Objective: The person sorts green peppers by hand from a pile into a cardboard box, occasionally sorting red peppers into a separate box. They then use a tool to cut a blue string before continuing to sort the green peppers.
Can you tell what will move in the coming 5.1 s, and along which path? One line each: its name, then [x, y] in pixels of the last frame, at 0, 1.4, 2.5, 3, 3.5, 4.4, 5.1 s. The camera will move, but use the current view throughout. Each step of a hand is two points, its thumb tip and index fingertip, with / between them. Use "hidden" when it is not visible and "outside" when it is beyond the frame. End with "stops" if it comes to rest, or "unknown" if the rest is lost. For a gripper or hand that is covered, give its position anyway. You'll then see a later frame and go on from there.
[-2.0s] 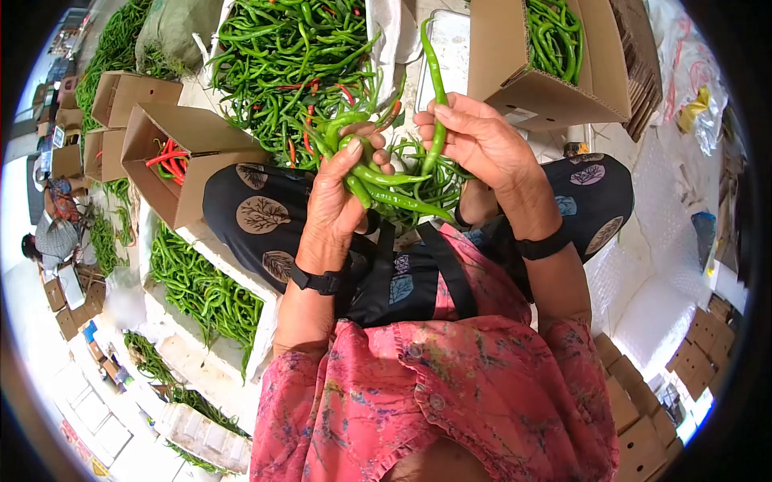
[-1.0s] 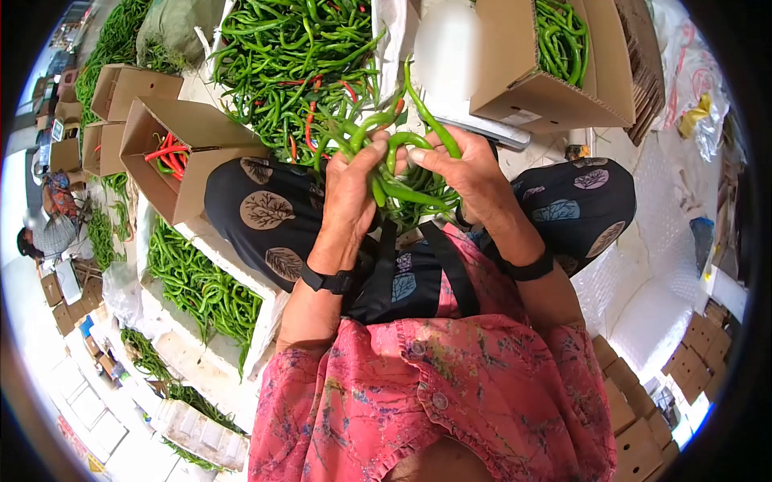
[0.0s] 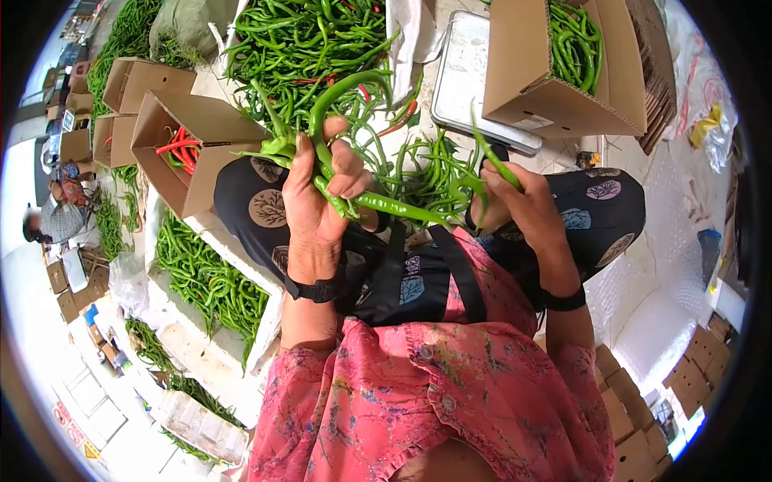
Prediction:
bunch of green peppers: [323, 163] [464, 147] [588, 105] [566, 49] hidden hidden hidden
long green pepper: [495, 159] [481, 129] hidden hidden hidden hidden hidden
bunch of thin green peppers: [432, 178] [432, 178] [432, 178] [432, 178] [434, 176] [445, 168] [435, 153]
left hand: [296, 139]/[338, 119] [377, 136]/[422, 125] [415, 202]/[416, 167] [283, 126]/[283, 104] [412, 173]/[408, 128] [435, 194]/[423, 154] [422, 173]/[427, 156]
right hand: [492, 176]/[485, 170] [460, 144]/[449, 134] [608, 77]/[585, 60] [573, 126]/[562, 106] [448, 182]/[463, 200] [437, 159]/[428, 166] [414, 167]/[416, 176]

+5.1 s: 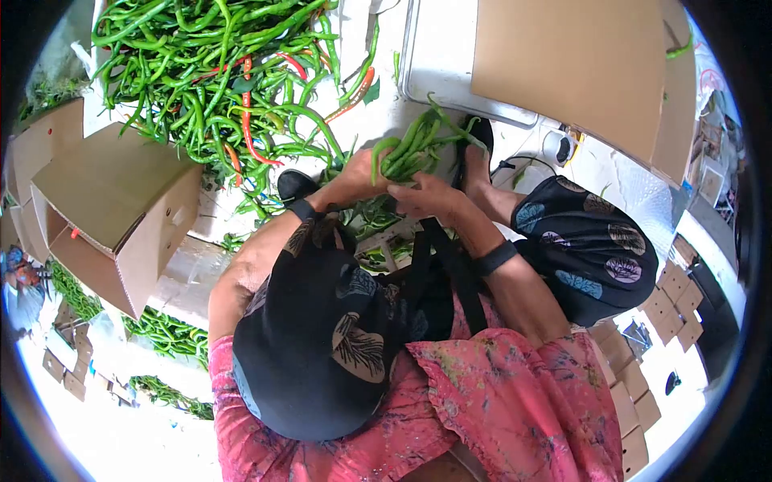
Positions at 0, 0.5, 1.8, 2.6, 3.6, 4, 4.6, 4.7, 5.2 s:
bunch of thin green peppers: [413, 147] [407, 165] hidden hidden hidden hidden hidden hidden hidden
long red pepper: [249, 133] [249, 133] [249, 133] [249, 133] [249, 133] [249, 133] [273, 123] [265, 138] [293, 149]
orange and green pepper: [356, 95] [356, 95] [356, 95] [356, 95] [356, 95] [354, 126] [354, 112] [357, 109] [327, 153]
left hand: [403, 185]/[404, 155] [380, 229]/[392, 171] [196, 387]/[188, 389] [211, 131]/[205, 142] [225, 112]/[232, 85] [218, 116]/[239, 78] [287, 162]/[287, 157] [266, 180]/[256, 169] [305, 176]/[305, 167]
right hand: [393, 183]/[392, 183] [481, 255]/[481, 237] [419, 285]/[420, 271] [336, 144]/[343, 133] [342, 106]/[346, 96] [371, 129]/[366, 116] [340, 129]/[339, 121] [348, 122]/[355, 117] [300, 163]/[302, 168]

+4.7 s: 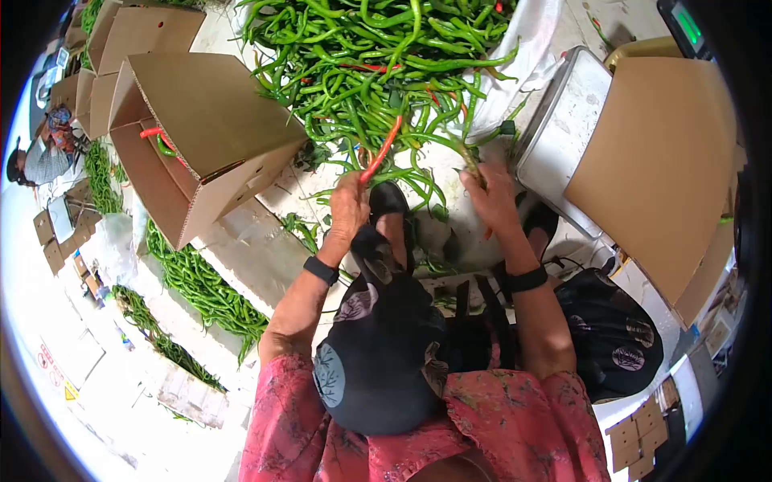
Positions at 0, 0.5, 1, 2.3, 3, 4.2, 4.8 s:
long red pepper: [382, 151] [416, 176] [463, 217] [476, 194] [463, 208] [458, 193] [475, 200]
orange and green pepper: [473, 166] [429, 195] hidden hidden hidden hidden hidden
slim red pepper: [374, 67] [374, 67] [374, 67] [374, 67] [385, 65] [465, 183] hidden
left hand: [366, 187]/[362, 174] [414, 204]/[415, 196] [383, 129]/[386, 114] [400, 182]/[405, 161] [376, 76]/[379, 62] [402, 141]/[393, 145] [329, 96]/[285, 84]
right hand: [465, 176]/[471, 174] [417, 192]/[414, 196] [462, 171]/[461, 180] [458, 168]/[453, 163] [452, 174]/[455, 178] [476, 151]/[470, 148] [460, 183]/[461, 173]

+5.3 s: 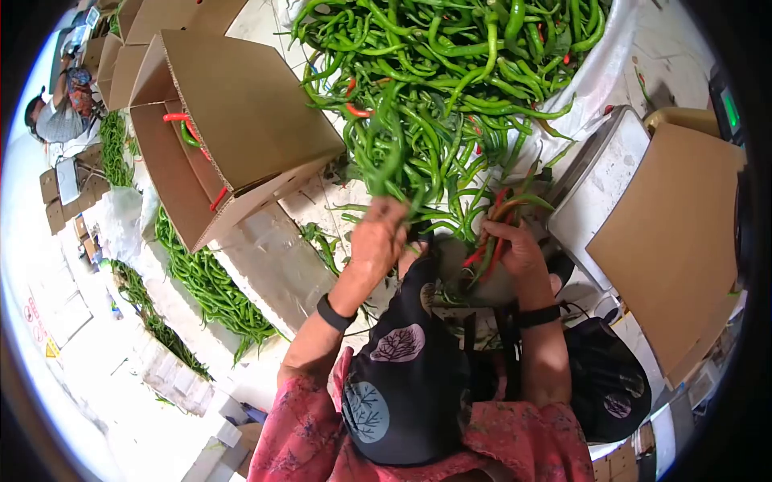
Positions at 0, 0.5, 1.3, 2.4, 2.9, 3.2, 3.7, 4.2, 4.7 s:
long red pepper: [492, 239] [491, 240] [420, 194] [186, 143] [186, 143] [186, 143] hidden hidden hidden
green pepper with orange tip: hidden hidden hidden hidden [402, 169] [304, 193] [184, 189] [192, 223] hidden
left hand: [403, 228]/[403, 213] [367, 91]/[351, 83] [429, 243]/[399, 162] [451, 148]/[450, 128] [388, 175]/[388, 164] [260, 218]/[269, 198] [178, 220]/[198, 181] [210, 255]/[211, 228] [356, 274]/[357, 260]
right hand: [490, 224]/[491, 214] [484, 228]/[485, 219] [459, 252]/[444, 186] [441, 177]/[446, 147] [492, 174]/[490, 160] [516, 189]/[513, 181] [493, 206]/[488, 202] [484, 216]/[479, 211] [492, 225]/[490, 225]

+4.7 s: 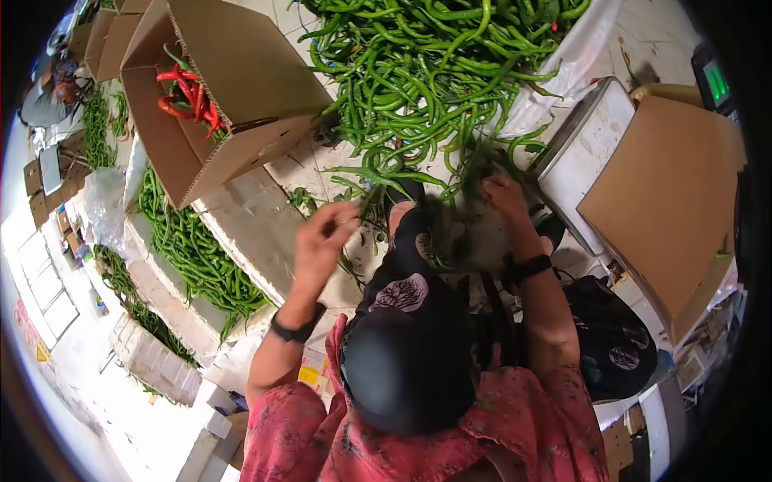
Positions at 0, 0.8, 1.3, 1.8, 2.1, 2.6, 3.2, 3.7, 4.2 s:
bunch of long green peppers: hidden [385, 82] [405, 92] [366, 33] outside [670, 426] [568, 316] [530, 316] [550, 319]
left hand: [353, 222]/[353, 208] [374, 89]/[402, 57] [378, 106]/[397, 74] [344, 64]/[341, 39] [343, 24]/outside [611, 453]/[647, 374] [546, 354]/[558, 318] [525, 337]/[536, 293] [544, 343]/[562, 295]
right hand: [483, 184]/[480, 185] [484, 181]/[486, 183] [459, 154]/[460, 156] [536, 150]/[521, 142] [569, 226]/[543, 185] [635, 426]/[697, 364] [589, 413]/[609, 402] [554, 363]/[558, 307] [610, 345]/[605, 311]

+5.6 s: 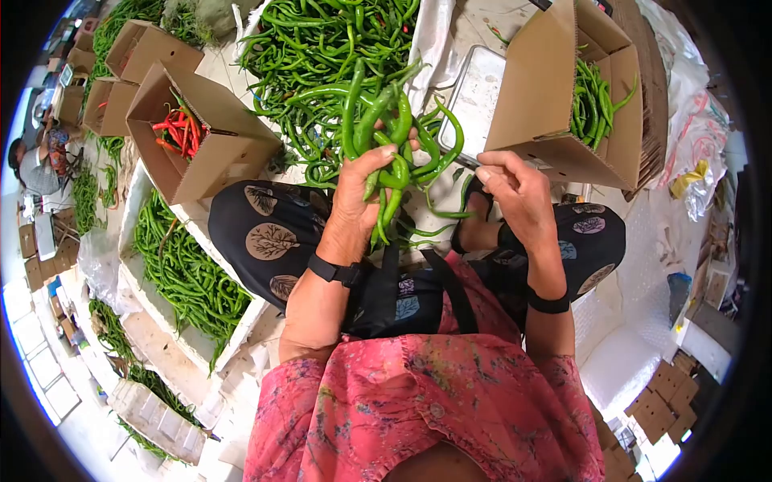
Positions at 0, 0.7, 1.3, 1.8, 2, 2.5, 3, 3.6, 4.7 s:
bunch of long green peppers: [380, 135] [398, 137] [362, 137] [356, 123] [360, 121] [402, 125] [389, 144] [406, 146] [406, 155]
curled green pepper: hidden [423, 120] [422, 172] [502, 171] [554, 154] hidden hidden hidden hidden
curved green pepper: hidden hidden hidden hidden hidden [428, 120] [438, 118] [478, 103] [540, 182]
left hand: [390, 153]/[384, 120] [422, 167]/[413, 129] [374, 136]/[373, 120] [366, 131]/[373, 121] [369, 139]/[373, 123] [424, 166]/[420, 140] [406, 151]/[410, 128] [432, 169]/[421, 127] [409, 170]/[420, 152]
right hand: [480, 177]/[484, 166] [413, 137]/[415, 141] [431, 135]/[399, 146] [515, 119]/[472, 105] [587, 113]/[553, 87] [419, 152]/[418, 132] [449, 125]/[440, 120] [493, 102]/[480, 92] [544, 160]/[534, 143]

